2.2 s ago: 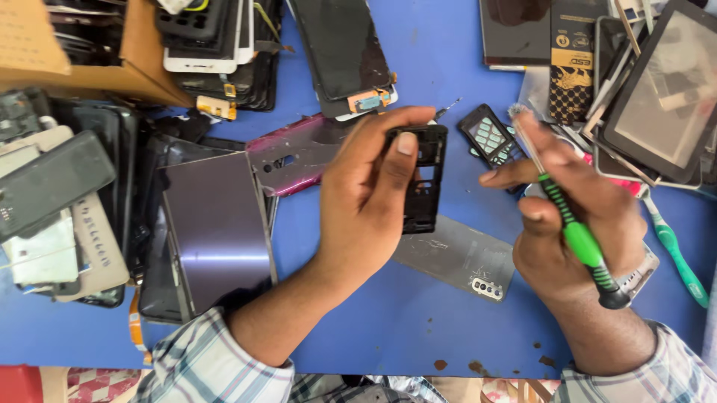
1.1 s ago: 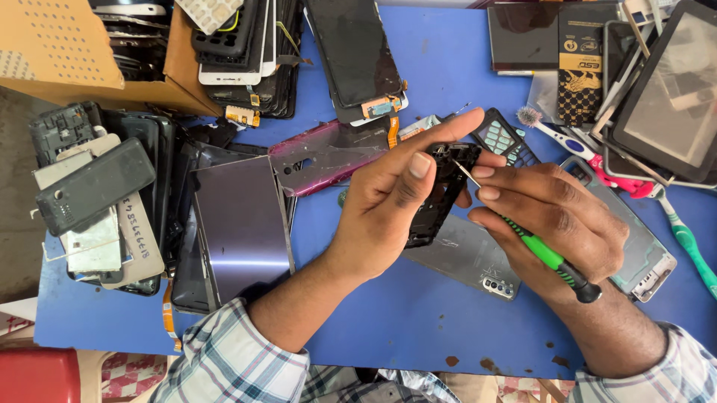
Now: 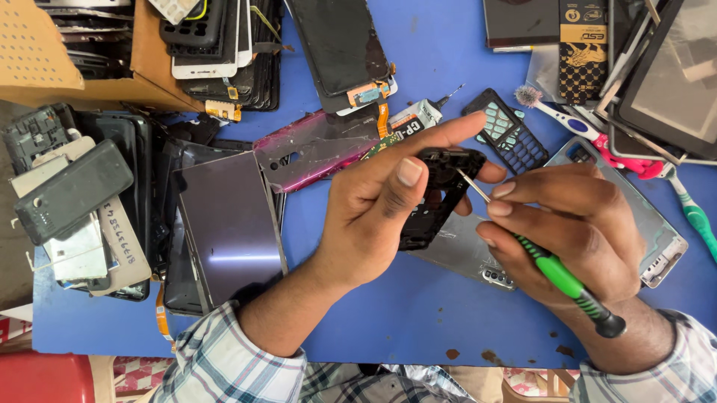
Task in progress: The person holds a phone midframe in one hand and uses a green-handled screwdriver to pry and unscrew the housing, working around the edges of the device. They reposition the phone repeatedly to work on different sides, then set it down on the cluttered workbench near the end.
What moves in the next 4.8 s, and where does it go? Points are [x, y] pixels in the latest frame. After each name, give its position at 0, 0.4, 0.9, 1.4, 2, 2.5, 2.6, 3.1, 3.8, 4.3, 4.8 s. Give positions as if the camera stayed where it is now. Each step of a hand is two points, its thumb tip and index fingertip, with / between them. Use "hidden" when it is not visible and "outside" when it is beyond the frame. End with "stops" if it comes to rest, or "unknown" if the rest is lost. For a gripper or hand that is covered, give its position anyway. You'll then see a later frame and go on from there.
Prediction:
black phone midframe: [438, 197] [455, 161] [458, 127] [427, 124] [396, 141] [370, 141] [371, 137] [349, 115] [296, 58] [272, 85] [282, 55]
green-handled screwdriver: [546, 262] [541, 222] [520, 189] [479, 180] [447, 191] [420, 185] [421, 181] [400, 152] [356, 77] [326, 109] [338, 103]
left hand: [411, 169]/[461, 136] [438, 153]/[475, 124] [446, 137]/[474, 113] [425, 131]/[448, 109] [388, 146]/[410, 124] [360, 143]/[382, 126] [360, 136]/[382, 120] [336, 101]/[360, 87] [281, 39]/[309, 31] [260, 72]/[286, 61] [268, 48]/[294, 34]
right hand: [471, 220]/[506, 206] [479, 204]/[510, 175] [471, 180]/[497, 152] [441, 156]/[459, 144] [414, 174]/[431, 158] [392, 175]/[404, 157] [392, 169]/[405, 151] [372, 136]/[382, 121] [331, 69]/[338, 62] [304, 102]/[314, 92] [317, 87]/[321, 75]

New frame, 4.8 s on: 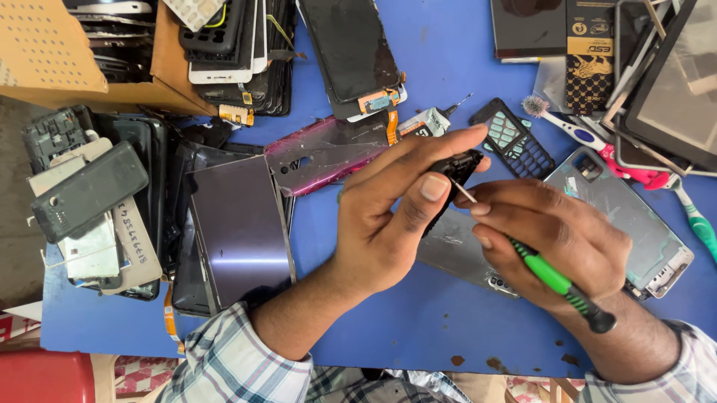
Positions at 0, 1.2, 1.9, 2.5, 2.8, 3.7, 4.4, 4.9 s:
black phone midframe: [450, 185] [390, 160] [396, 148] [437, 144] [476, 140] outside outside outside
green-handled screwdriver: [533, 262] [506, 232] [541, 217] [613, 202] [679, 221] hidden hidden [434, 47]
left hand: [438, 180]/[465, 138] [356, 129]/[418, 103] [352, 95]/[430, 89] [394, 63]/[477, 69] [449, 46]/[516, 70] outside outside outside
right hand: [477, 217]/[495, 203] [431, 208]/[451, 182] [477, 216]/[474, 166] [535, 214]/[521, 152] [549, 210]/[567, 143] unknown

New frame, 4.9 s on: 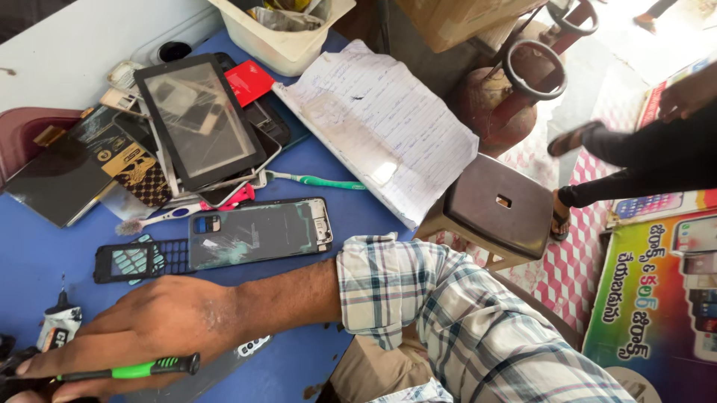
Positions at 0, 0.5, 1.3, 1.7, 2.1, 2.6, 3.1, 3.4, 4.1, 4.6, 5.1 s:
black phone midframe: [9, 364] [80, 373] [60, 379] [58, 373] [66, 345] [88, 360] [86, 371] [63, 374] [70, 385] [70, 393] [72, 395]
green-handled screwdriver: [112, 373] [179, 340] [159, 346] [159, 337] [190, 306] [191, 315] [191, 324] [191, 329] [171, 348] [170, 354] [172, 359]
left hand: [30, 356]/[18, 337] [76, 371]/[64, 346] [42, 377]/[17, 343] [41, 371]/[17, 336] [64, 352]/[31, 329] [93, 349]/[73, 338] [92, 358]/[85, 358] [56, 381]/[32, 364] [50, 391]/[39, 355] [45, 399]/[36, 364] [47, 401]/[35, 373]
right hand: [98, 391]/[55, 361] [122, 360]/[87, 335] [106, 353]/[75, 349] [105, 347]/[83, 340] [144, 316]/[121, 302] [175, 323]/[161, 313] [173, 330]/[160, 319] [148, 339]/[131, 329] [124, 357]/[86, 351] [122, 360]/[86, 354] [126, 365]/[80, 361]

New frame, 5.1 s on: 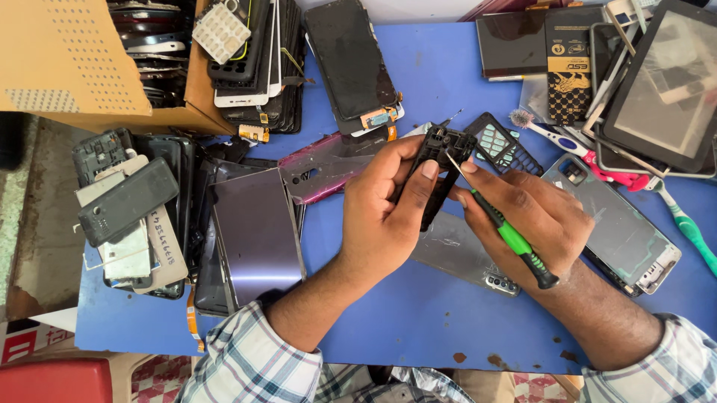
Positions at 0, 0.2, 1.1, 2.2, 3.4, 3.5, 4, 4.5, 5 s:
green-handled screwdriver: [505, 227] [508, 230] [498, 229] [487, 233] [499, 238] [501, 241] [500, 237] [504, 237] [492, 239]
left hand: [432, 166]/[437, 141] [429, 169]/[438, 150] [421, 167]/[419, 167] [423, 168]/[426, 152] [428, 172]/[437, 151] [426, 171]/[438, 152] [420, 166]/[440, 144] [426, 169]/[443, 135] [426, 168]/[439, 138]
right hand: [460, 193]/[474, 164] [462, 194]/[479, 167] [459, 188]/[470, 164] [452, 192]/[460, 165] [458, 196]/[470, 171] [462, 197]/[475, 175] [452, 200]/[480, 190] [448, 206]/[477, 192] [437, 201]/[464, 185]

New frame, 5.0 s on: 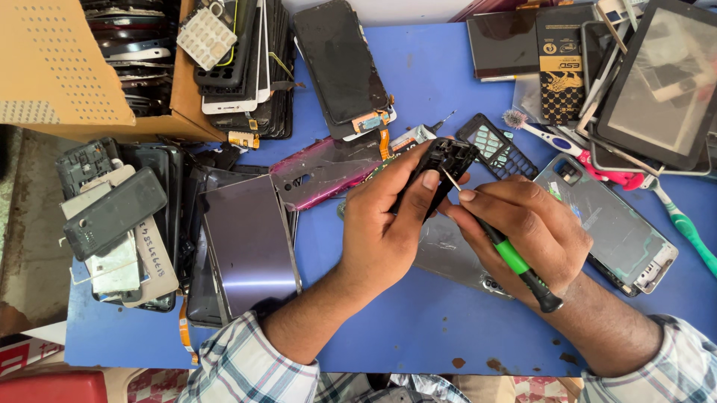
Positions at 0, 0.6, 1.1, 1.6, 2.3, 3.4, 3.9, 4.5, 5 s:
black phone midframe: [439, 179] [438, 179] [432, 180] [434, 185] [433, 188] [438, 191] [442, 188] [453, 192] [439, 187]
green-handled screwdriver: [504, 247] [507, 242] [509, 243] [504, 243] [499, 250] [503, 254] [507, 255] [534, 253] [529, 250]
left hand: [433, 175]/[446, 143] [436, 176]/[440, 147] [424, 172]/[440, 155] [425, 178]/[441, 160] [406, 173]/[441, 165] [430, 177]/[444, 165] [439, 182]/[448, 161] [446, 185]/[451, 164] [431, 174]/[445, 156]
right hand: [445, 208]/[474, 193] [457, 203]/[488, 195] [456, 203]/[484, 190] [453, 201]/[477, 191] [439, 220]/[466, 199] [450, 209]/[475, 196] [457, 208]/[479, 198] [468, 208]/[493, 201] [468, 204]/[499, 198]

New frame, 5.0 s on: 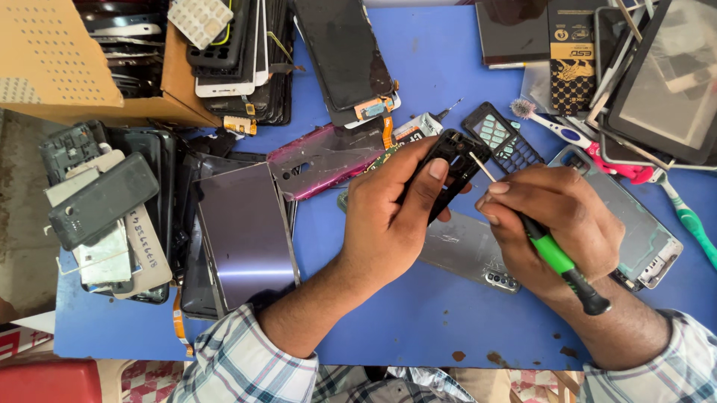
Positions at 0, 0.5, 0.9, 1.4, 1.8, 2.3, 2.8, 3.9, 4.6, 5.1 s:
black phone midframe: [448, 175] [450, 174] [449, 171] [452, 175] [450, 173] [454, 174] [455, 177] [455, 176] [459, 181] [461, 183]
green-handled screwdriver: [542, 241] [534, 240] [519, 233] [520, 233] [524, 230] [524, 237] [525, 238] [526, 236] [558, 216] [573, 199]
left hand: [441, 162]/[455, 143] [448, 169]/[457, 145] [444, 169]/[449, 139] [446, 167]/[449, 144] [441, 168]/[447, 143] [450, 171]/[456, 141] [453, 174]/[460, 142] [453, 166]/[460, 144] [460, 172]/[467, 146] [464, 177]/[471, 151]
right hand: [478, 193]/[511, 187] [473, 193]/[498, 186] [459, 187]/[482, 179] [461, 194]/[501, 176] [460, 195]/[500, 184] [470, 183]/[496, 181] [469, 185]/[497, 181] [474, 193]/[499, 188] [493, 186]/[520, 175] [506, 182]/[524, 171]

